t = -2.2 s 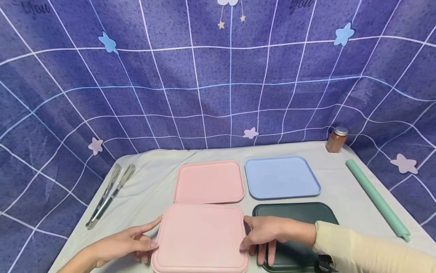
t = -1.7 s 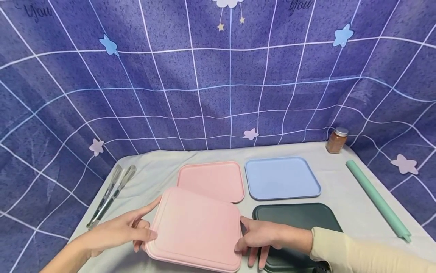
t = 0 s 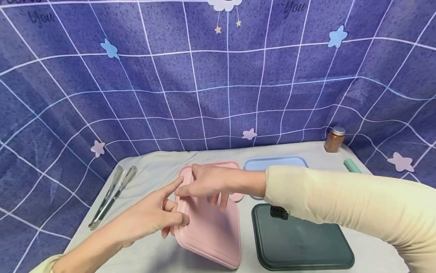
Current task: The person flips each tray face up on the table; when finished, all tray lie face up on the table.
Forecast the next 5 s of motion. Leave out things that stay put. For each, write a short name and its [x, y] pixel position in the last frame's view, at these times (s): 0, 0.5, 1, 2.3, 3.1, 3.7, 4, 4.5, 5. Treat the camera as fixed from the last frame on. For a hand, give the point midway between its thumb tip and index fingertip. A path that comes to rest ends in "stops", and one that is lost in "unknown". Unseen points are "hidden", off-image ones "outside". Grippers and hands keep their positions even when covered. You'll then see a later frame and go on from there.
pink plastic tray: [210, 222] [215, 226] [231, 220] [227, 225] [210, 236] stops
left hand: [180, 197] [188, 196] [189, 215] [175, 225] [163, 227] [159, 229] [161, 230] stops
right hand: [181, 184] [187, 186] [210, 185] [259, 196] [248, 224] [243, 226] stops

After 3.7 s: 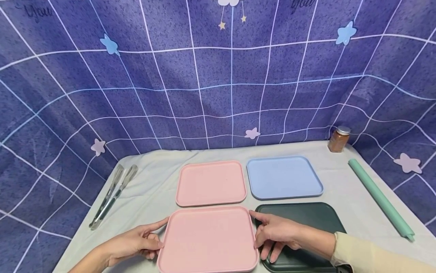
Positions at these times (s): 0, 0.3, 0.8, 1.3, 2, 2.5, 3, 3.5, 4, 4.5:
pink plastic tray: [209, 240] [209, 239] [210, 239] [211, 239] [213, 240] [219, 249] stops
dark green plastic tray: [307, 224] [307, 224] [307, 224] [307, 224] [307, 224] [307, 224] [307, 224] [307, 224] [319, 235] [320, 239]
left hand: [161, 231] [162, 231] [164, 232] [165, 232] [166, 233] [166, 207] [232, 213] [255, 224] stops
right hand: [246, 228] [246, 228] [246, 227] [245, 228] [246, 229] [253, 217] [314, 216] [335, 223] stops

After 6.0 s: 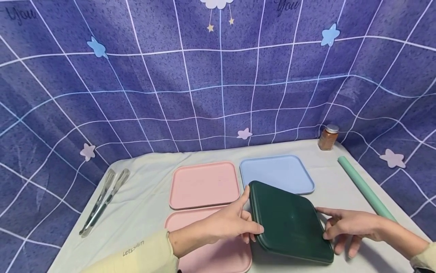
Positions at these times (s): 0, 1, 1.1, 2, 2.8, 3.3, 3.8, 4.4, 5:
dark green plastic tray: [289, 223] [294, 228] [293, 227] [302, 230] [344, 205] [312, 206] [305, 208] [300, 226] [298, 230]
left hand: [250, 204] [257, 201] [257, 200] [267, 203] [250, 215] [248, 205] [246, 203] [247, 215] [248, 223]
right hand: [316, 221] [254, 186] [253, 185] [263, 183] [338, 159] [345, 172] [340, 181] [338, 212] [331, 219]

